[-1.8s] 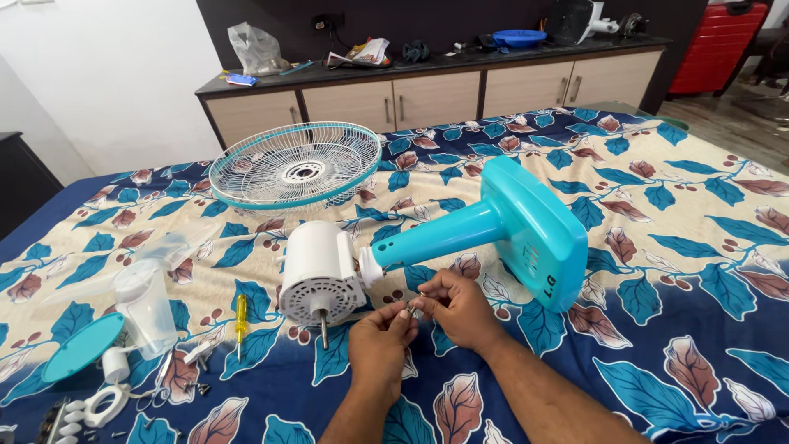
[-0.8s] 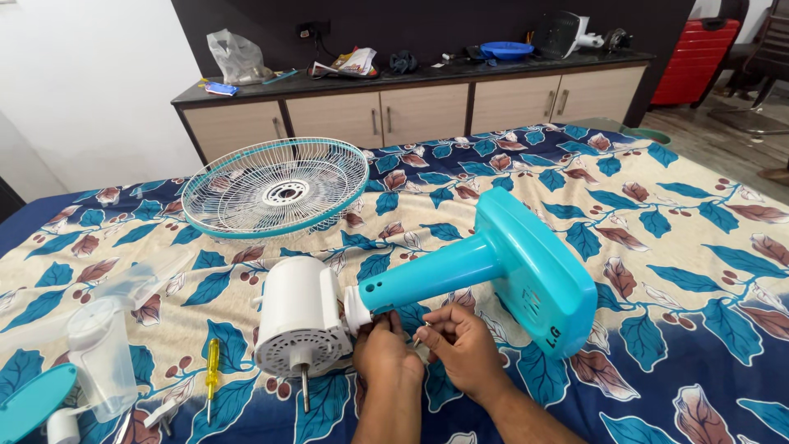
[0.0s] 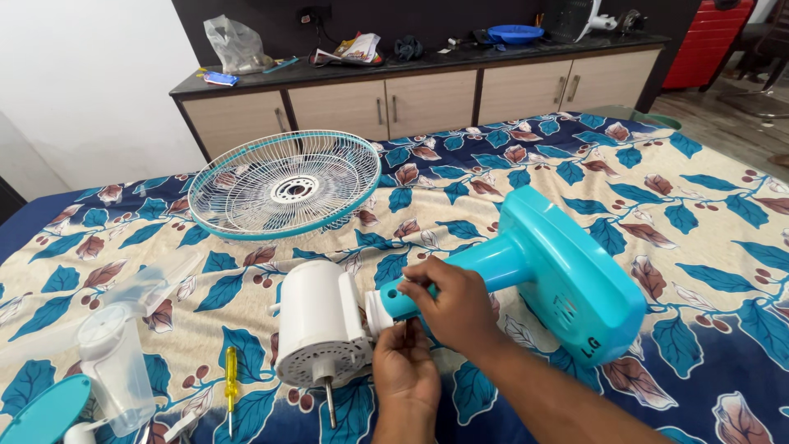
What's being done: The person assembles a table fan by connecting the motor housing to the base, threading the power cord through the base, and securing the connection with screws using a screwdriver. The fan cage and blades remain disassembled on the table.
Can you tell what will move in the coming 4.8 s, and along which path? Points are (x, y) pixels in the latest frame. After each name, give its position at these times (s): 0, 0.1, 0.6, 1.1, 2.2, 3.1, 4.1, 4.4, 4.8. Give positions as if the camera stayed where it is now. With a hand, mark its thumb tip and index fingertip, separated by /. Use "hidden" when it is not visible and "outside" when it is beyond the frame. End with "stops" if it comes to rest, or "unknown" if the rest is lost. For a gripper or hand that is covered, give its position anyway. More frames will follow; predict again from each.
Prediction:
turquoise fan stand with white motor: (475, 268) (473, 270) (463, 267) (461, 269) (460, 273) (448, 280) (440, 278) (444, 277) (453, 275)
yellow screwdriver: (231, 382) (231, 382) (231, 382) (231, 382) (231, 382) (231, 382) (220, 406) (222, 421) (424, 295)
right hand: (401, 286)/(408, 275) (387, 283)/(394, 271) (388, 297)/(389, 288) (392, 304)/(391, 286) (393, 315)/(392, 291) (260, 439)/(246, 416) (245, 438)/(255, 418) (254, 436)/(263, 425) (404, 348)/(404, 301)

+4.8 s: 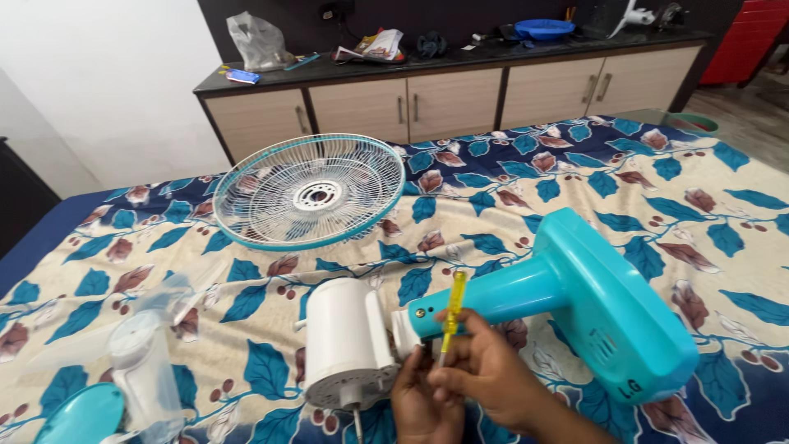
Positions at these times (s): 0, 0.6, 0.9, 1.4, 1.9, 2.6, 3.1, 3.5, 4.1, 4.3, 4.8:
turquoise fan stand with white motor: (487, 298) (477, 299) (475, 303) (531, 291) (514, 292) stops
yellow screwdriver: (452, 313) (507, 338) (509, 330) (449, 270) (413, 278) (409, 282) (416, 279) (415, 284) (414, 279) (411, 287) (420, 280)
right hand: (436, 376)/(435, 324) (480, 353)/(476, 353) (485, 352)/(527, 289) (435, 292)/(458, 229) (406, 290)/(402, 241) (401, 280)/(389, 254) (406, 277)/(411, 242) (404, 278)/(404, 259) (400, 283)/(399, 264) (406, 275)/(397, 260) (401, 283)/(407, 262)

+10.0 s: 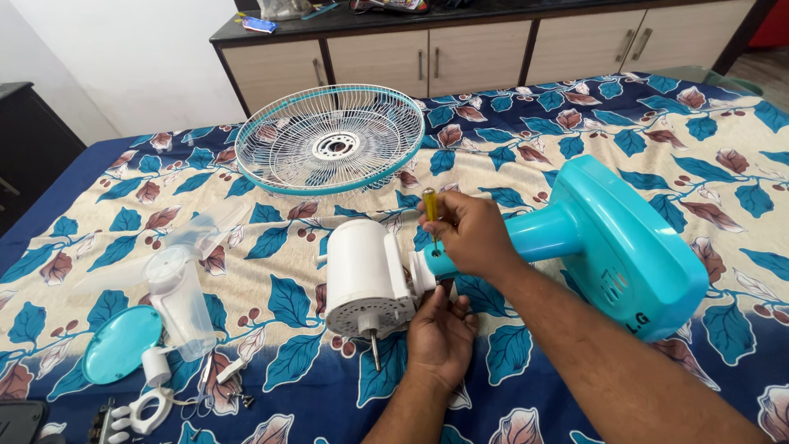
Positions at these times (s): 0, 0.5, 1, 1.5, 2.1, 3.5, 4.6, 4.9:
yellow screwdriver: (432, 215) (440, 206) (430, 214) (440, 210) (443, 215) (433, 218) (444, 223) (444, 225)
right hand: (424, 224)/(418, 207) (429, 214)/(447, 164) (418, 214)/(421, 194) (418, 216)/(428, 184) (425, 212)/(432, 191) (429, 217)/(421, 187) (433, 227)/(443, 197) (427, 231)/(447, 201)

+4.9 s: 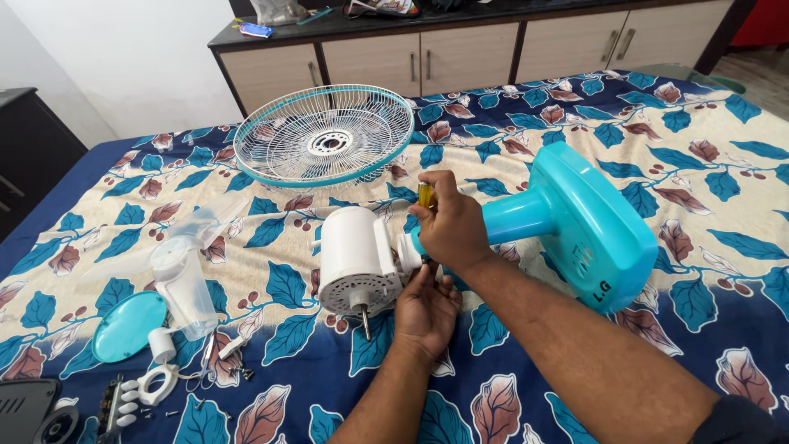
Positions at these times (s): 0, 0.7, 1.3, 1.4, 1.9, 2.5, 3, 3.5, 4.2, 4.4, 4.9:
turquoise fan stand with white motor: (499, 220) (503, 220) (499, 222) (512, 219) (487, 233) stops
yellow screwdriver: (424, 200) (428, 203) (435, 206) (455, 215) (517, 290) (450, 345) (395, 325) (191, 345) (217, 344) (208, 362) (208, 362)
white knob bolt: (231, 347) (231, 347) (231, 347) (231, 347) (231, 347) (231, 347) (231, 347) (231, 347) (231, 347) (266, 341) (369, 323)
small metal screw: (422, 232) (422, 237) (431, 258) stops
left hand: (423, 265)/(434, 255) (423, 266)/(435, 256) (425, 265)/(435, 260) (428, 265)/(437, 257) (499, 315)/(486, 280) (428, 359)/(430, 344) (379, 340)/(375, 318) (204, 365)/(185, 345) (226, 361)/(220, 349) (220, 355)/(214, 341) (372, 353)/(363, 350)
right hand: (409, 206)/(425, 178) (416, 208)/(423, 184) (414, 209)/(434, 186) (434, 210)/(457, 189) (496, 277)/(509, 262) (463, 307)/(470, 318) (456, 311)/(470, 318) (455, 312)/(470, 318) (455, 313)/(470, 321) (456, 314)/(471, 321) (450, 327)/(466, 322)

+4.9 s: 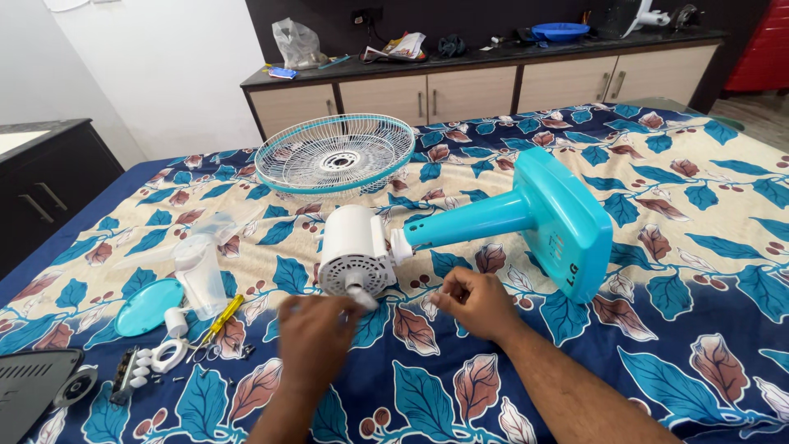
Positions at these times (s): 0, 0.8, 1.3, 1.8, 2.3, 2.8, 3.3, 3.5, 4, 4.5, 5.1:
turquoise fan stand with white motor: (466, 222) (466, 222) (467, 221) (467, 219) (466, 231) (466, 232) (466, 232) (465, 232) (459, 229) (431, 223) (434, 226)
white knob bolt: (362, 298) (472, 263) (506, 257) (507, 253) (505, 252) (503, 251) (475, 254) (476, 258) (440, 241) (437, 204) (442, 208)
left hand: (361, 313)/(353, 309) (354, 282)/(329, 275) (365, 282)/(373, 298) (353, 268)/(367, 293) (365, 304)/(377, 322) (401, 316)/(422, 325) (428, 271)/(438, 268) (437, 272)/(435, 258) (442, 262)/(448, 255) (472, 303)/(476, 280) (414, 245)/(400, 237)
right hand: (430, 297)/(447, 296) (468, 265)/(458, 270) (512, 243)/(498, 254) (514, 240)/(498, 247) (501, 240)/(488, 244) (485, 249)/(480, 252) (475, 258)/(466, 258) (473, 261)/(476, 253) (437, 249)/(441, 233) (428, 208)/(434, 193) (434, 210)/(442, 196)

